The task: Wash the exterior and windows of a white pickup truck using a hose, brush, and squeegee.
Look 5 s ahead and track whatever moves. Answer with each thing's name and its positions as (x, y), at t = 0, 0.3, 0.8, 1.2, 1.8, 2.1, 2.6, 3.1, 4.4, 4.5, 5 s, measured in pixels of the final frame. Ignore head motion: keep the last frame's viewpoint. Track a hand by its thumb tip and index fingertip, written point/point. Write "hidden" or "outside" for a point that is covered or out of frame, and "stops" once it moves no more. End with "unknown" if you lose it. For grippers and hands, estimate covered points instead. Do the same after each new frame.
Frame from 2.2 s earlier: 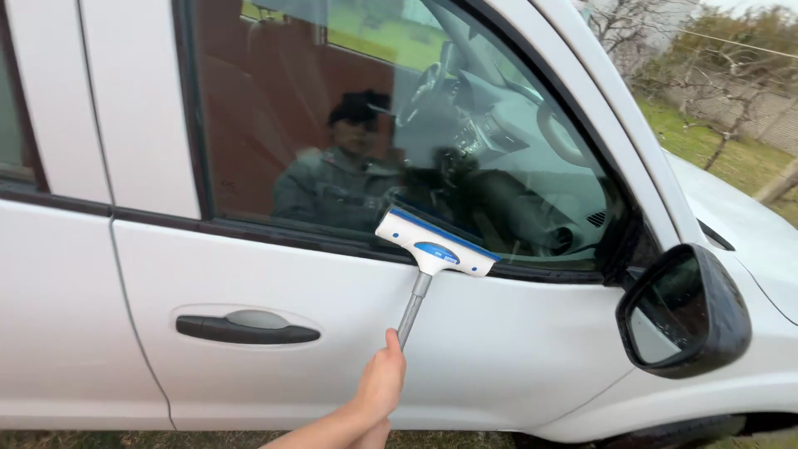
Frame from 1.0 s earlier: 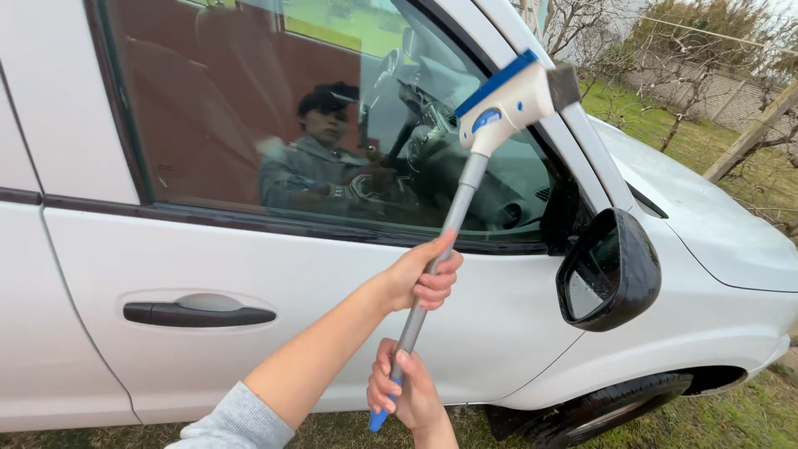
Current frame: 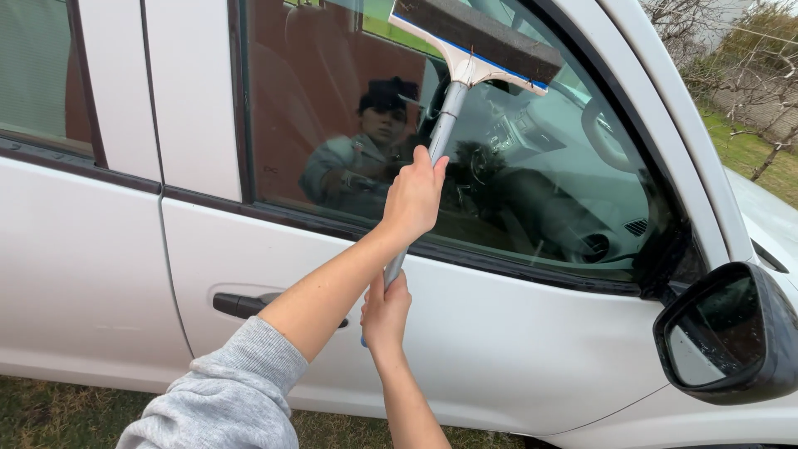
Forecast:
squeegee with gray handle and sponge head: (451, 106) (422, 227) (394, 279) (372, 60) (325, 29) (337, 178) (325, 276) (414, 223) (482, 313) (483, 318) (597, 191)
left hand: (446, 161)/(425, 172) (422, 270)/(408, 277) (402, 328)/(391, 337) (379, 120)/(367, 138) (329, 87)/(320, 107) (329, 225)/(320, 233) (320, 323)/(314, 333) (375, 297)/(362, 287) (444, 437)/(437, 427) outside/(442, 440) (534, 313)/(518, 318)
right hand: (377, 267)/(372, 284) (373, 365)/(369, 377) (370, 442)/(372, 447) (323, 262)/(325, 285) (269, 218)/(271, 234) (285, 329)/(286, 341) (287, 440)/(288, 446) (423, 200)/(411, 219) (483, 279)/(474, 303) (482, 287)/(474, 311) (607, 164)/(586, 194)

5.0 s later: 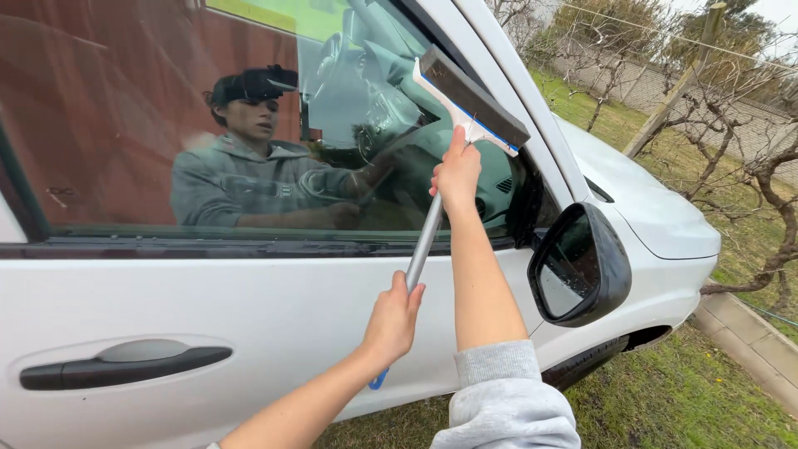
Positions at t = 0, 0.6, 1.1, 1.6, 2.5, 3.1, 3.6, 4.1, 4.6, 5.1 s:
squeegee with gray handle and sponge head: (455, 156) (425, 306) (491, 203) (475, 258) (285, 62) (267, 314) outside (134, 154) (159, 363) outside
left hand: (420, 289)/(406, 297) (418, 421)/(401, 408) (466, 321)/(454, 323) (462, 381)/(450, 378) (289, 236)/(287, 251) (266, 442)/(264, 434) (109, 174)/(120, 201) (155, 326)/(163, 349) outside outside
right hand: (459, 127)/(447, 160) (432, 279)/(427, 292) (499, 182)/(488, 210) (475, 230)/(468, 255) (268, 16)/(292, 72) (238, 288)/(251, 310) outside (100, 103)/(135, 148) (133, 334)/(161, 349) outside

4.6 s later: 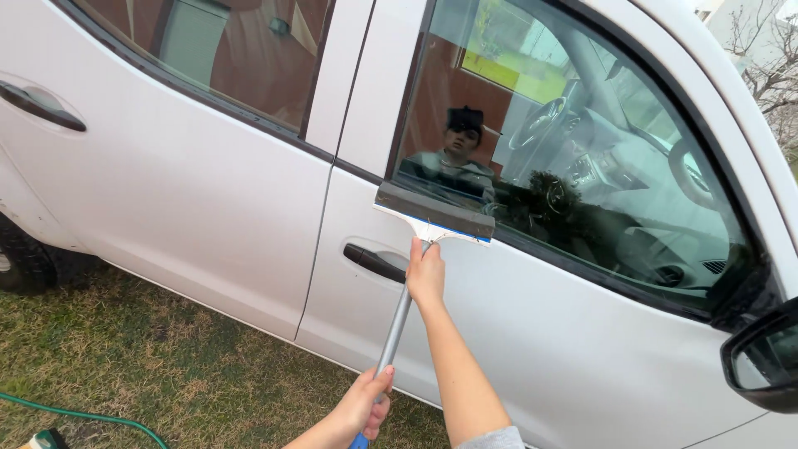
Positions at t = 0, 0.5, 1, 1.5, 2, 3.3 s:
squeegee with gray handle and sponge head: (419, 258) (244, 301) outside (152, 40) outside (252, 51)
left hand: (391, 361)/(389, 381) outside (98, 395)/(105, 394) (43, 173)/(45, 155) outside (246, 95)/(239, 81)
right hand: (415, 235)/(417, 254) (258, 441)/(250, 418) outside (130, 221)/(137, 240) (214, 82)/(209, 105) (192, 182)/(183, 203)

